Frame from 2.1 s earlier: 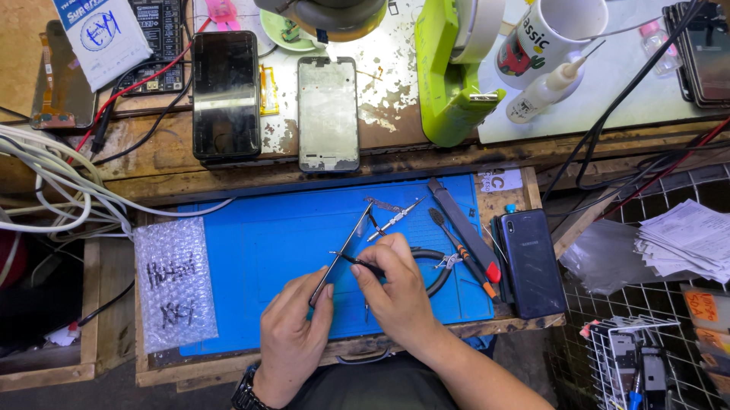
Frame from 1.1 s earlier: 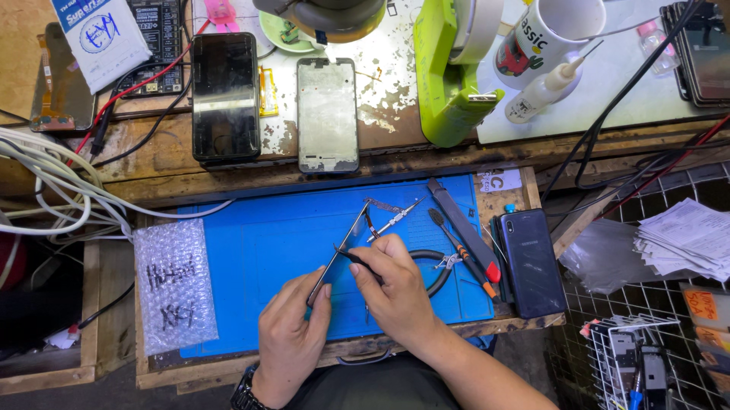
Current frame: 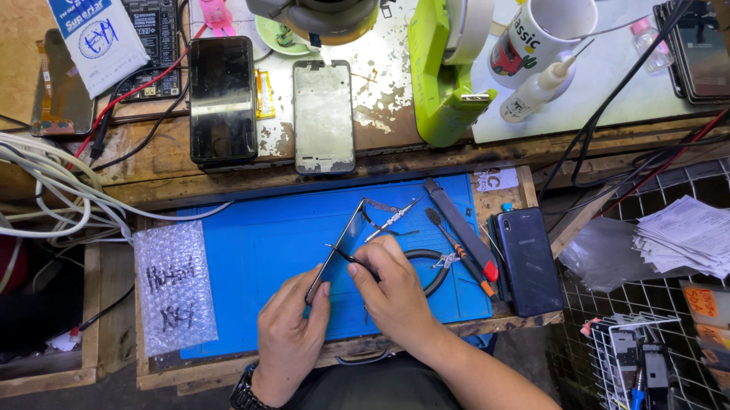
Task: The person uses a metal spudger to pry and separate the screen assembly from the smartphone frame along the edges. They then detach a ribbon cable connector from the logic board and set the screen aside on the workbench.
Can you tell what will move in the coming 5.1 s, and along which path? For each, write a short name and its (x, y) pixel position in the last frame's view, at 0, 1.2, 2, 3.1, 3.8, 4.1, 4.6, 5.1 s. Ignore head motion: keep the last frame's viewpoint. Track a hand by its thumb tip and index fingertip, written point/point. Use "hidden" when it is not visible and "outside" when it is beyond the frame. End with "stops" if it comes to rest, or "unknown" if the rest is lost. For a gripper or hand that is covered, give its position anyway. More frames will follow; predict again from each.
thin smartphone with dangling ribbon cable: (336, 252) (338, 254) (336, 256) (336, 259) (333, 272) (338, 276) (340, 276) (334, 270)
black-handled metal spudger: (352, 260) (359, 256) (358, 260) (357, 262) (358, 272) stops
left hand: (326, 286)/(321, 265) (325, 287)/(320, 266) (324, 289)/(320, 268) (324, 293)/(320, 273) (326, 309)/(321, 289) (327, 312)/(323, 292) (330, 311)/(327, 290) (324, 308)/(321, 286)
right hand: (352, 266)/(356, 262) (355, 260)/(357, 256) (354, 266)/(356, 258) (351, 268)/(352, 258) (354, 275)/(357, 272) (361, 275)/(354, 266) (364, 281)/(357, 264) (359, 276)/(352, 260)

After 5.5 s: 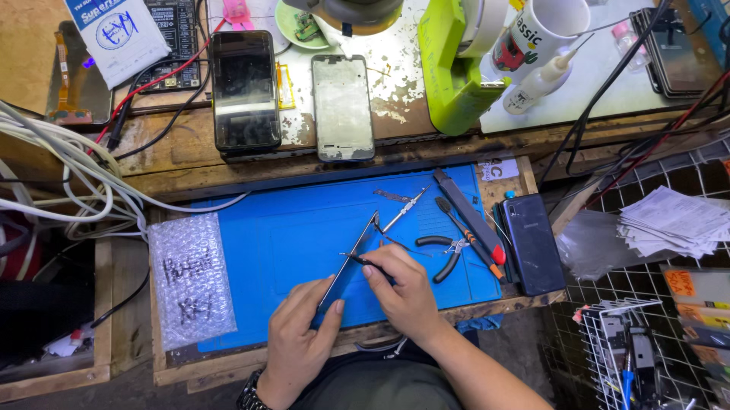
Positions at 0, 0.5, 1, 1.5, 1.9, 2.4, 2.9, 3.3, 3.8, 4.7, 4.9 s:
black-handled metal spudger: (367, 263) (361, 270) (363, 272) (366, 267) (364, 268) (357, 263) (348, 255) stops
left hand: (339, 302)/(332, 279) (363, 390)/(354, 354) (403, 395)/(403, 352) (397, 377)/(396, 330) (343, 316)/(313, 256) (341, 300)/(337, 260) (326, 298)/(324, 265) stops
right hand: (367, 269)/(363, 262) (362, 276)/(358, 269) (364, 277)/(359, 268) (368, 273)/(364, 265) (364, 273)/(359, 264) (363, 271)/(360, 261) (353, 263)/(353, 252) (351, 261)/(353, 255) (358, 260)/(357, 252) (358, 254)/(359, 249) (354, 259)/(355, 253)

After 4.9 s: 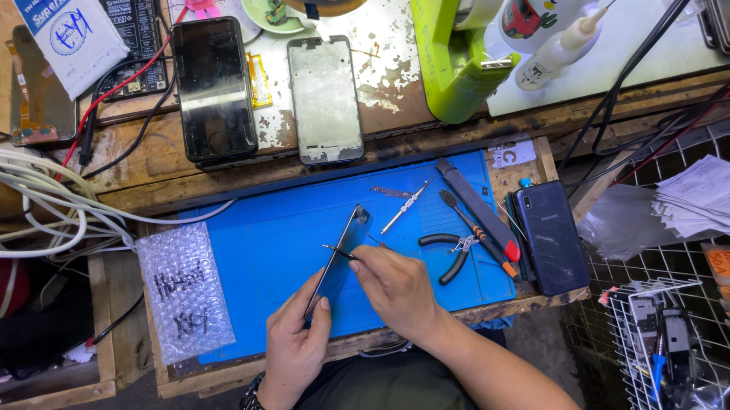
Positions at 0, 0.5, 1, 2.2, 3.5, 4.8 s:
thin smartphone with dangling ribbon cable: (335, 264) (336, 264) (338, 264) (337, 263) (339, 259) (346, 277)
black-handled metal spudger: (350, 256) (357, 255) (354, 254) (352, 253) (362, 259) (400, 276)
left hand: (326, 300)/(322, 270) (326, 299)/(323, 269) (327, 299)/(324, 269) (326, 299)/(322, 269) (323, 295)/(315, 265) (320, 306)/(315, 291)
right hand: (352, 262)/(354, 256) (358, 259)/(358, 253) (358, 258)/(358, 254) (358, 259)/(353, 249) (370, 266)/(358, 257) (396, 283)/(392, 272)

